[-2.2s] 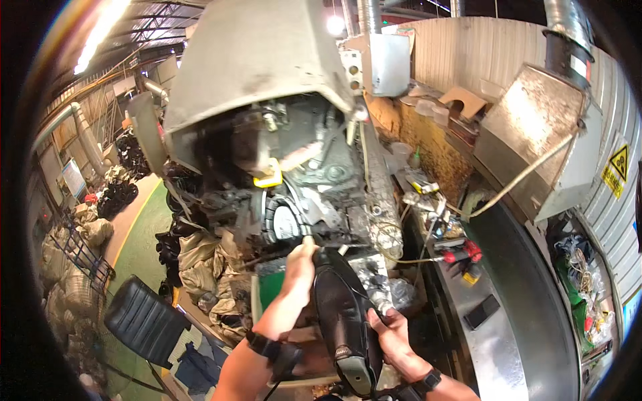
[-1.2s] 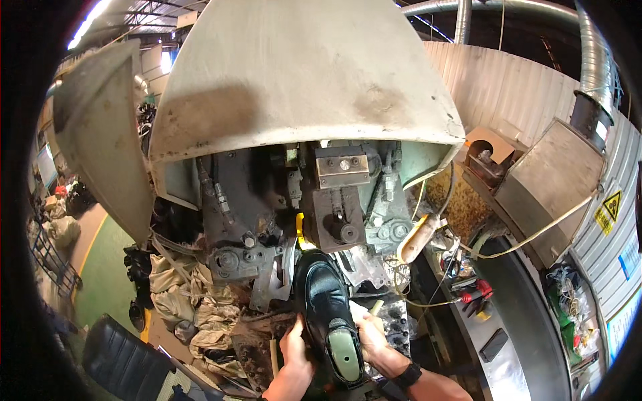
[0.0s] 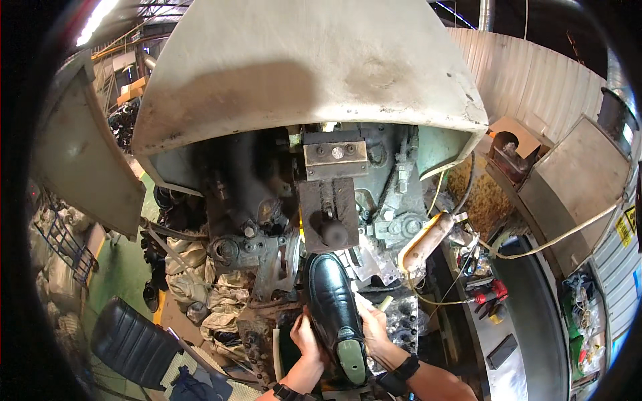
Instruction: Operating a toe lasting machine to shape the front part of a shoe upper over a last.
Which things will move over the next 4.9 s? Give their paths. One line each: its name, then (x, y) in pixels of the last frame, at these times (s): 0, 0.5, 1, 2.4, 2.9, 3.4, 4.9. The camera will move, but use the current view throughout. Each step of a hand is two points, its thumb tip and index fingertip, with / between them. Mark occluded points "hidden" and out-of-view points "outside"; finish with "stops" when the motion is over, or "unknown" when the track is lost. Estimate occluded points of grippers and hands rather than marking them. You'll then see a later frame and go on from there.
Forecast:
black leather shoe on green last: (335, 315) (335, 306) (335, 306) (335, 298) (330, 299) (326, 302) (330, 313)
left hand: (304, 308)/(315, 307) (252, 375)/(251, 375) (268, 378)/(263, 375) (338, 331)/(321, 309) (362, 340)/(320, 314) stops
right hand: (356, 301)/(349, 295) (426, 322)/(428, 320) (419, 317)/(426, 314) (374, 332)/(379, 330) (384, 341)/(392, 344) stops

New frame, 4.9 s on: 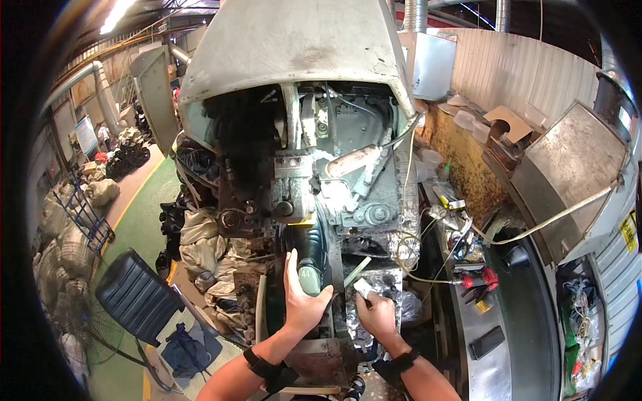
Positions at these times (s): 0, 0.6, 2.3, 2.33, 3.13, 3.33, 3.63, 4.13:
black leather shoe on green last: (305, 257) (306, 256) (432, 379) (443, 384) hidden hidden hidden hidden
black leather shoe upper: hidden hidden (514, 266) (514, 266) (514, 266) (514, 266) (513, 272) (499, 356)
left hand: (327, 288)/(294, 254) (329, 287)/(303, 254) (422, 329)/(422, 333) (433, 336)/(434, 342) (461, 365)/(459, 359) (497, 333)/(497, 325) (510, 286)/(523, 269) (527, 264)/(524, 257)
right hand: (359, 296)/(364, 302) (346, 296)/(338, 298) outside/(475, 393) outside/(485, 396) (471, 393)/(477, 388) outside/(465, 400) outside/(512, 398) (512, 370)/(515, 377)

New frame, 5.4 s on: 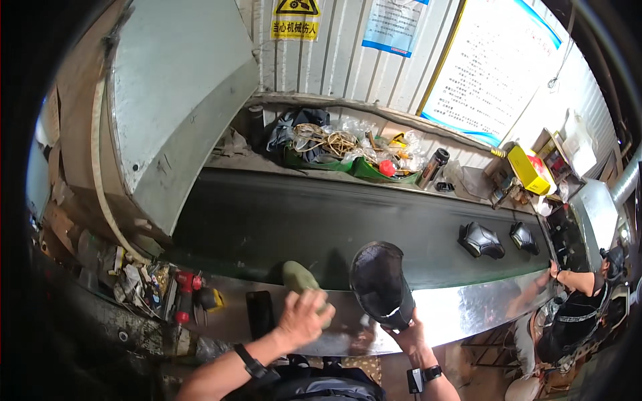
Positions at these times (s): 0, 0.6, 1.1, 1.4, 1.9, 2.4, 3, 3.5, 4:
black leather shoe upper: (381, 284) (347, 332) (346, 338) (352, 339) (337, 353) outside hidden hidden hidden
green shoe last: (305, 286) (317, 292) (370, 363) (374, 366) (373, 390) outside hidden hidden hidden
left hand: (317, 321)/(325, 310) (318, 291)/(322, 299) (311, 296)/(307, 303) (345, 312)/(313, 306) (310, 319)/(293, 322) outside unknown
right hand: (414, 306)/(398, 303) (370, 378)/(372, 363) (366, 379)/(384, 341) (371, 381)/(380, 349) (371, 363)/(375, 325) outside unknown

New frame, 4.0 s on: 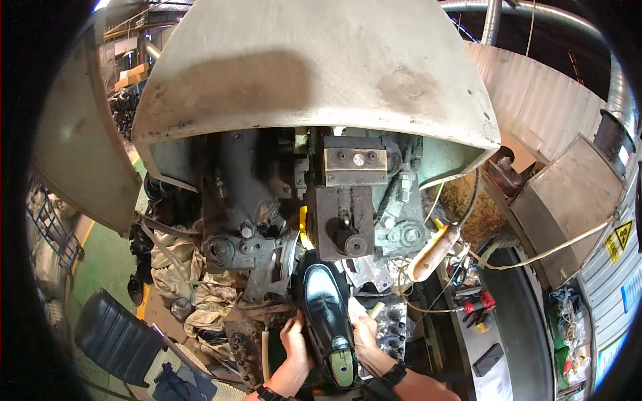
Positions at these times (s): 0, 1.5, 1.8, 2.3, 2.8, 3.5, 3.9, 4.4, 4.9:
black leather shoe upper: (327, 313) (328, 310) (330, 314) (334, 320) (341, 332) (354, 341) (362, 352) (346, 375) (295, 399)
green shoe last: (341, 366) (339, 355) (333, 347) (326, 343) (324, 347) (327, 349) (329, 350) (333, 350) (339, 362)
left hand: (297, 314)/(308, 315) (352, 355)/(311, 322) (350, 350)/(310, 322) (343, 349)/(305, 319) (340, 349)/(303, 322) (342, 350)/(305, 324) (345, 351)/(307, 325) (351, 349)/(311, 324) (310, 324)/(309, 312)
right hand: (348, 309)/(344, 305) (374, 347)/(381, 347) (371, 350)/(380, 347) (371, 347)/(378, 347) (371, 346)/(376, 346) (371, 346)/(379, 346) (374, 345)/(380, 346) (378, 341)/(387, 342) (318, 377)/(346, 334)

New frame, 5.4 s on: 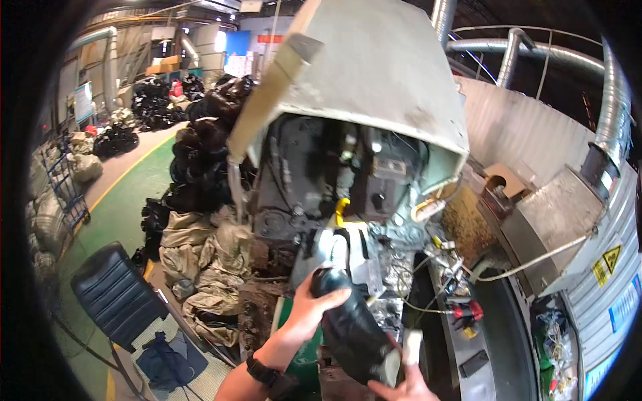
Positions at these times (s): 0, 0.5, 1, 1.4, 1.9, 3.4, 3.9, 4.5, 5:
black leather shoe upper: (351, 326) (467, 374) outside hidden hidden hidden hidden hidden hidden
green shoe last: (387, 367) (587, 345) outside hidden hidden hidden hidden hidden hidden
left hand: (343, 292)/(332, 267) (446, 342)/(444, 335) (511, 373)/(505, 383) (519, 366)/(512, 377) (532, 356)/(531, 361) (540, 378)/(544, 374) (539, 385)/(541, 382) stops
right hand: (370, 385)/(397, 342) outside/(473, 400) unknown

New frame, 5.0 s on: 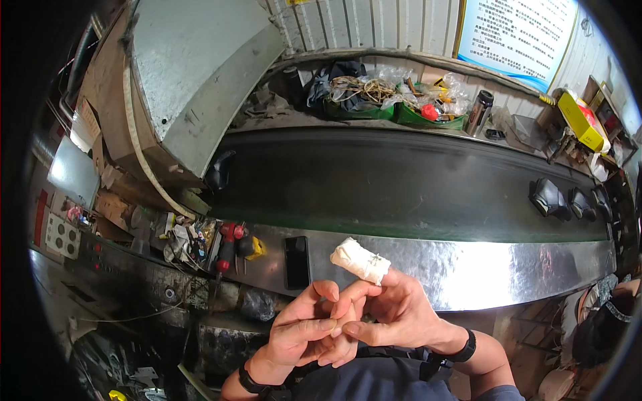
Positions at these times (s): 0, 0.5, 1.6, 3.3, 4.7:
black leather shoe upper: (220, 170) (220, 170) (312, 203) (435, 243) (378, 283)
green shoe last: hidden hidden hidden (370, 257) (404, 314)
left hand: (330, 325)/(340, 295) (354, 305)/(350, 278) (250, 157)/(252, 158) (385, 302)/(394, 294) (368, 247)/(349, 248)
right hand: (351, 330)/(340, 261) (349, 302)/(347, 245) (344, 212)/(366, 210) (479, 276)/(467, 272) (398, 330)/(411, 295)

